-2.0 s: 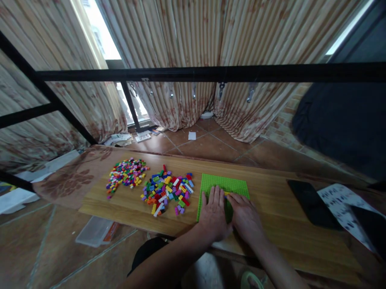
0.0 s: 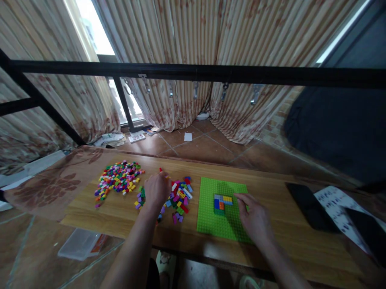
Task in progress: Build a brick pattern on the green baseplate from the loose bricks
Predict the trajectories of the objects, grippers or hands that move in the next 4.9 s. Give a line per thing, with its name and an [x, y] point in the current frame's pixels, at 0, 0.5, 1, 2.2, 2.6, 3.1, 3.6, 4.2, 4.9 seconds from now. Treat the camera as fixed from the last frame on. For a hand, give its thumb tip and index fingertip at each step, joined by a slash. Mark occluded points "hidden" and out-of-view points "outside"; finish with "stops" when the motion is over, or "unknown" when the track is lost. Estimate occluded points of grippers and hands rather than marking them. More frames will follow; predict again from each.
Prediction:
yellow rectangular brick: hidden [227, 198] [240, 196] [239, 208] [237, 207] [234, 207] [229, 207] [229, 207] [230, 204]
left hand: [170, 180]/[169, 177] [229, 196]/[227, 194] [230, 193]/[228, 192] [215, 191]/[217, 189] [215, 192]/[217, 190] [215, 193]/[217, 191] [215, 194]/[217, 192] [216, 196]/[216, 192] [221, 201]/[216, 191]
right hand: [239, 200]/[233, 196] [230, 206]/[227, 198] [243, 203]/[238, 196] [240, 211]/[235, 207] [238, 210]/[234, 207] [233, 212]/[231, 205] [228, 212]/[226, 206] [233, 209]/[228, 204] [232, 208]/[228, 201]

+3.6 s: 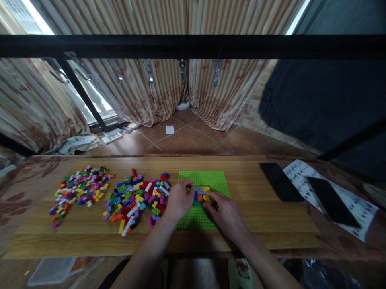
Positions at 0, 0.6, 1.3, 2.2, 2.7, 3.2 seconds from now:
left hand: [193, 188]/[194, 185] [193, 189]/[194, 185] [199, 193]/[194, 184] [201, 193]/[193, 183] [201, 193]/[193, 183] [195, 184]/[192, 181]
right hand: [206, 204]/[204, 197] [210, 200]/[206, 195] [210, 198]/[206, 192] [210, 192]/[210, 191] [210, 192]/[210, 192] [219, 183]/[216, 186]

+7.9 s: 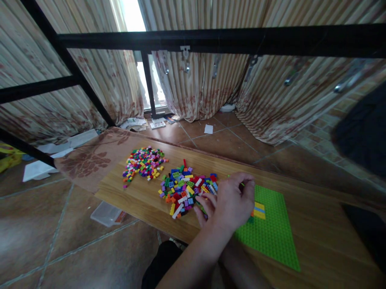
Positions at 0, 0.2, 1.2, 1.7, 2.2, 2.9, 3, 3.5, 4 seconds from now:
small orange brick: hidden hidden [185, 193] hidden hidden [276, 206] [276, 208] [274, 215] [269, 218]
left hand: [252, 183]/[259, 181] [253, 182]/[260, 180] [253, 183]/[260, 181] [248, 180]/[256, 177] [260, 183]/[264, 179] [289, 208]/[284, 208] [290, 212]/[285, 210] [289, 218]/[286, 220] [262, 205]/[263, 199]

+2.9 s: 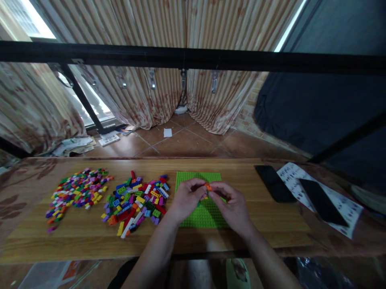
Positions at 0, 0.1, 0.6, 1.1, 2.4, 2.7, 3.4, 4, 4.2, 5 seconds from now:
small orange brick: [209, 188] [210, 189] [210, 196] [211, 199] [206, 202] [207, 203] [209, 205] stops
left hand: [210, 187]/[210, 188] [211, 190]/[211, 189] [213, 195]/[214, 197] [200, 191]/[202, 186] [187, 194]/[188, 188] [188, 195]/[189, 188] [171, 187]/[175, 185] [113, 208]/[121, 200] [120, 205]/[126, 197] [149, 199]/[157, 193]
right hand: [210, 193]/[208, 189] [212, 194]/[209, 192] [209, 201]/[207, 194] [212, 203]/[209, 201] [207, 204]/[205, 203] [208, 205]/[205, 203] [207, 210]/[207, 207] stops

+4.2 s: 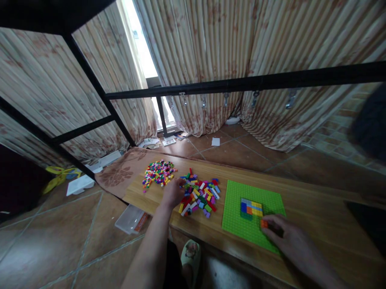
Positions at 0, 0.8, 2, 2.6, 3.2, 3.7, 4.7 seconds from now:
small orange brick: [264, 224] [264, 223] [262, 220] [259, 221] [256, 221] [259, 218] [279, 222]
left hand: [183, 189]/[187, 184] [204, 192]/[211, 190] [181, 181]/[183, 178] [179, 182]/[183, 178] [176, 188]/[179, 183] [186, 186]/[184, 184] [257, 213]/[257, 206]
right hand: [263, 228]/[261, 225] [261, 227]/[261, 223] [260, 223]/[259, 219] [257, 225]/[257, 221] [254, 225]/[255, 222] [260, 222]/[257, 220] [280, 227]/[276, 223]

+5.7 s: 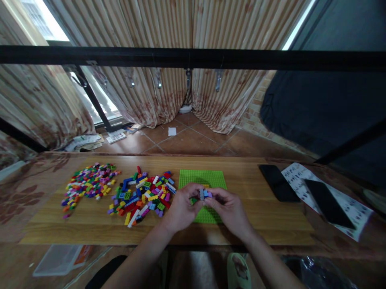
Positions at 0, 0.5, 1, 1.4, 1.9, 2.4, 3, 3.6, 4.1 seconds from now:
small gray-blue brick: [202, 194] [182, 189] hidden hidden hidden hidden [167, 199] [209, 193] [207, 200]
small lavender brick: [207, 193] [185, 187] [165, 189] hidden hidden hidden hidden hidden hidden
left hand: [207, 202]/[207, 194] [183, 186]/[183, 189] [163, 181]/[168, 183] [157, 183]/[160, 183] [143, 192]/[148, 190] [142, 191]/[147, 189] [165, 176]/[179, 180] [188, 182]/[190, 182] [192, 191]/[192, 183]
right hand: [205, 200]/[204, 194] [186, 191]/[185, 183] [164, 186]/[167, 180] [155, 187]/[158, 182] [155, 191]/[152, 189] [160, 191]/[154, 191] [171, 199]/[165, 190] [213, 195]/[208, 193] [212, 201]/[207, 201]

